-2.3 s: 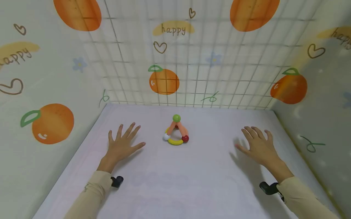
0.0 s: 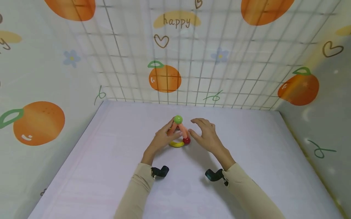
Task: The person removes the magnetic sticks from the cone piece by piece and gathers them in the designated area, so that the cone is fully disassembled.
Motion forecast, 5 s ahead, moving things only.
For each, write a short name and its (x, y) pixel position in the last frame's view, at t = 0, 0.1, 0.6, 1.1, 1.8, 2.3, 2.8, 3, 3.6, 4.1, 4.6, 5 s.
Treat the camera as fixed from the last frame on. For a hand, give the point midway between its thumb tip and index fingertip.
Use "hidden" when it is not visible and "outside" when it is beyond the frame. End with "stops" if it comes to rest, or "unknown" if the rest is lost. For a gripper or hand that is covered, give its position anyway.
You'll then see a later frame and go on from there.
green ball: (178, 119) (178, 119) (178, 119) (179, 119) (179, 118) (179, 118) (179, 118) (175, 113) (201, 118) (213, 127) (211, 134) (211, 135)
right hand: (189, 126) (187, 125) (182, 122) (177, 120) (178, 118) (178, 118) (178, 117) (176, 114) (200, 118) (211, 127) (210, 134) (209, 135)

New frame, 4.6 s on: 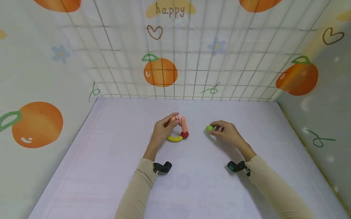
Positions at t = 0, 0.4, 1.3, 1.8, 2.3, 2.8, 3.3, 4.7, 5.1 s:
straight pink magnetic stick: (184, 125) (184, 125) (184, 125) (183, 125) (188, 127) (192, 127) (195, 130) (197, 136) (196, 136)
right hand: (208, 129) (208, 130) (187, 120) (181, 120) (190, 122) (195, 124) (199, 127) (204, 138) (196, 133)

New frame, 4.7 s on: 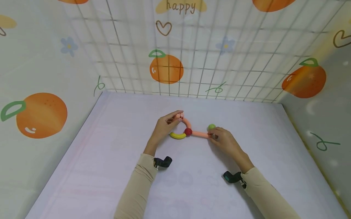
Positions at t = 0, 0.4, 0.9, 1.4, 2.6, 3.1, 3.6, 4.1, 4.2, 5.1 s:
straight pink magnetic stick: (177, 117) (177, 117) (175, 116) (170, 121) (157, 125) (156, 129) (153, 130) stops
left hand: (180, 116) (181, 116) (179, 115) (171, 116) (150, 123) (147, 127) (156, 120) (175, 116) (178, 115) (178, 117)
right hand: (208, 137) (201, 131) (186, 130) (186, 131) (186, 131) (186, 132) (186, 131) (185, 121) (184, 119) (184, 112)

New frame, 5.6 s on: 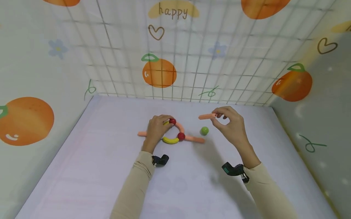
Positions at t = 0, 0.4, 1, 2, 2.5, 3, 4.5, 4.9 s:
straight pink magnetic stick: (195, 139) (195, 139) (195, 139) (195, 139) (195, 139) (194, 140) (215, 138) (218, 138)
straight pink magnetic stick: (207, 116) (221, 130) (219, 136) (221, 138) (221, 140) stops
left hand: (172, 121) (172, 121) (172, 122) (175, 122) (181, 136) stops
right hand: (211, 116) (224, 126) (224, 134) (221, 137) (203, 140) (200, 143) (221, 141) (224, 143)

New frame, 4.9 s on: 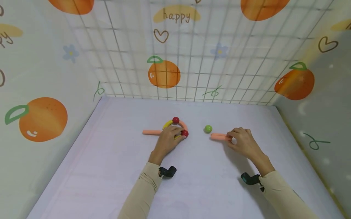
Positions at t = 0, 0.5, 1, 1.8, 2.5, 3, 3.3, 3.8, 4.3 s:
straight pink magnetic stick: (152, 132) (152, 132) (152, 132) (157, 140) (162, 147) (187, 141) (189, 139) (189, 139) (194, 140)
yellow and pink magnetic ring with balls: (175, 130) (175, 130) (175, 130) (175, 127) (175, 128) (170, 127) (167, 131) stops
left hand: (183, 133) (183, 133) (180, 130) (168, 131) (165, 132) (172, 135) (172, 140) (178, 135) (177, 136)
right hand: (227, 140) (227, 140) (226, 138) (217, 146) (213, 149) (207, 149) (201, 143) (194, 142) (199, 144)

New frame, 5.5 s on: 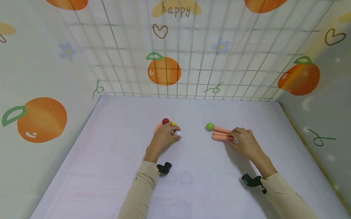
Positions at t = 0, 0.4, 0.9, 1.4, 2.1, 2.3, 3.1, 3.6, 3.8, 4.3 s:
left hand: (179, 135) (179, 135) (179, 134) (179, 134) (179, 134) (175, 128) (163, 133) (159, 134) stops
right hand: (227, 140) (228, 139) (228, 138) (228, 133) (226, 134) (223, 135) (193, 138) (179, 134) stops

